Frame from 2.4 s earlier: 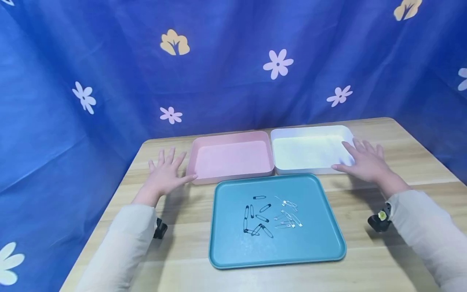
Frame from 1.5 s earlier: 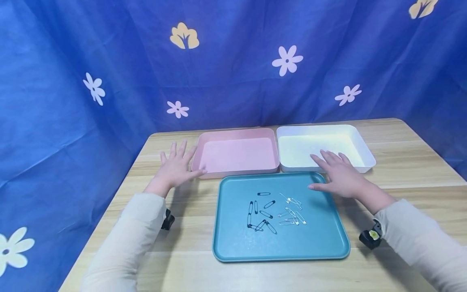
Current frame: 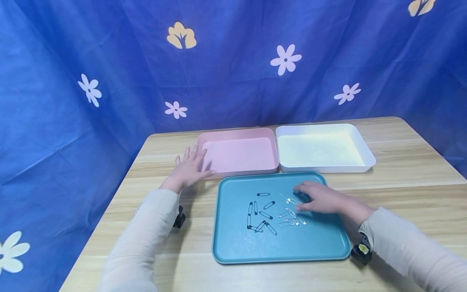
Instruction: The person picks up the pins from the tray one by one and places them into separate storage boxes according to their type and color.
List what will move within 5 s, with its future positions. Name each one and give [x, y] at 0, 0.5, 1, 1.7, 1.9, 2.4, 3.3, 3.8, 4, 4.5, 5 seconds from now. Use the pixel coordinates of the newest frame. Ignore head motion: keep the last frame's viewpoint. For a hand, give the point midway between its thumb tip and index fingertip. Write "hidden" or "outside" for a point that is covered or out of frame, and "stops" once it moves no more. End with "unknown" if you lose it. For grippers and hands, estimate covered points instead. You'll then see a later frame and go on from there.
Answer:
silver safety pin: [293, 201] [293, 201] [293, 200] [292, 201] [292, 199] [292, 196] [283, 173] [272, 164] [270, 161] [259, 156] [258, 153]
right hand: [282, 200] [286, 204] [285, 203] [286, 203] [287, 201] [286, 198] [274, 177] [265, 166] [261, 163] [252, 158] [250, 156]

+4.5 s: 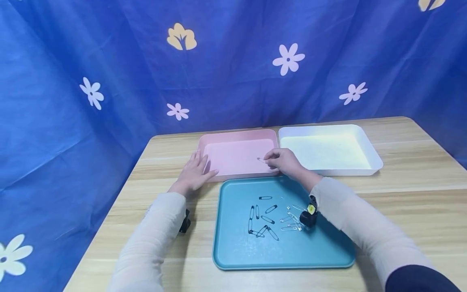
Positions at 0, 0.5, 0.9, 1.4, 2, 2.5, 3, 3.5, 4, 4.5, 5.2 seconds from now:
silver safety pin: [261, 158] [259, 155] [256, 157] [250, 158] stops
right hand: [253, 161] [251, 158] [248, 158] [243, 160] [243, 162] [242, 161] [244, 159] [247, 157] [253, 160] [262, 174] [278, 189]

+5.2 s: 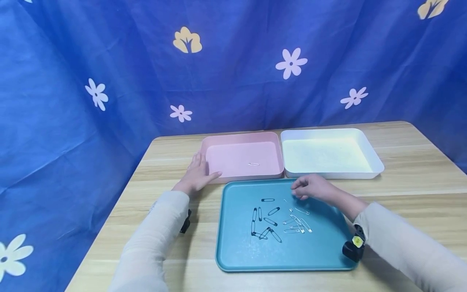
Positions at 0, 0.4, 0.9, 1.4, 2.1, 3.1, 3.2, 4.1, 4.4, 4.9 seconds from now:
silver safety pin: [302, 211] [302, 211] [302, 211] [301, 211] [300, 211] [288, 178] [284, 176] [266, 166] [263, 166] [254, 163]
right hand: [281, 191] [287, 197] [289, 206] [293, 212] [293, 212] [277, 182] [274, 179] [258, 166] [255, 166] [246, 165]

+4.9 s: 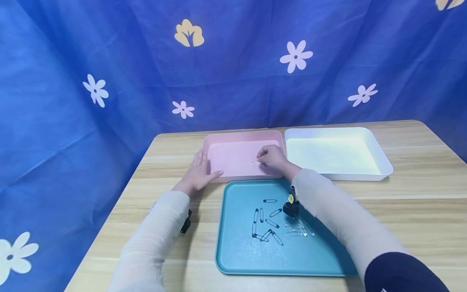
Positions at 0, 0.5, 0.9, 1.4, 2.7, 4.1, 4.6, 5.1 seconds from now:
right hand: [246, 160] [248, 157] [248, 157] [249, 157] [265, 166] [283, 200] stops

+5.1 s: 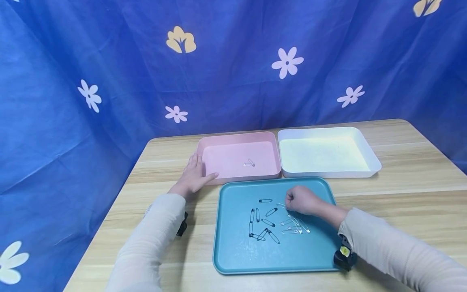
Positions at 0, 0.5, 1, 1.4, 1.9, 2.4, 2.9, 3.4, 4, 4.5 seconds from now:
silver safety pin: [282, 205] [282, 204] [278, 192] [272, 180] [264, 167] [255, 162] [249, 157] stops
right hand: [277, 207] [276, 204] [270, 193] [265, 182] [257, 171] [248, 163] [243, 157] stops

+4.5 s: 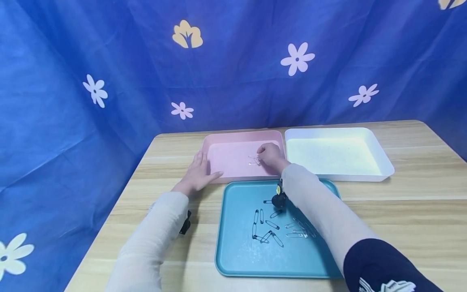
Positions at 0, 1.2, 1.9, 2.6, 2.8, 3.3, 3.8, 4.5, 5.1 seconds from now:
silver safety pin: [310, 230] [310, 230] [310, 230] [310, 230] [310, 230] [310, 230] [310, 229] [312, 216] [297, 197]
right hand: [246, 156] [260, 161] [277, 186] [291, 209] [293, 217] [298, 231] [305, 231] [301, 218] [285, 196]

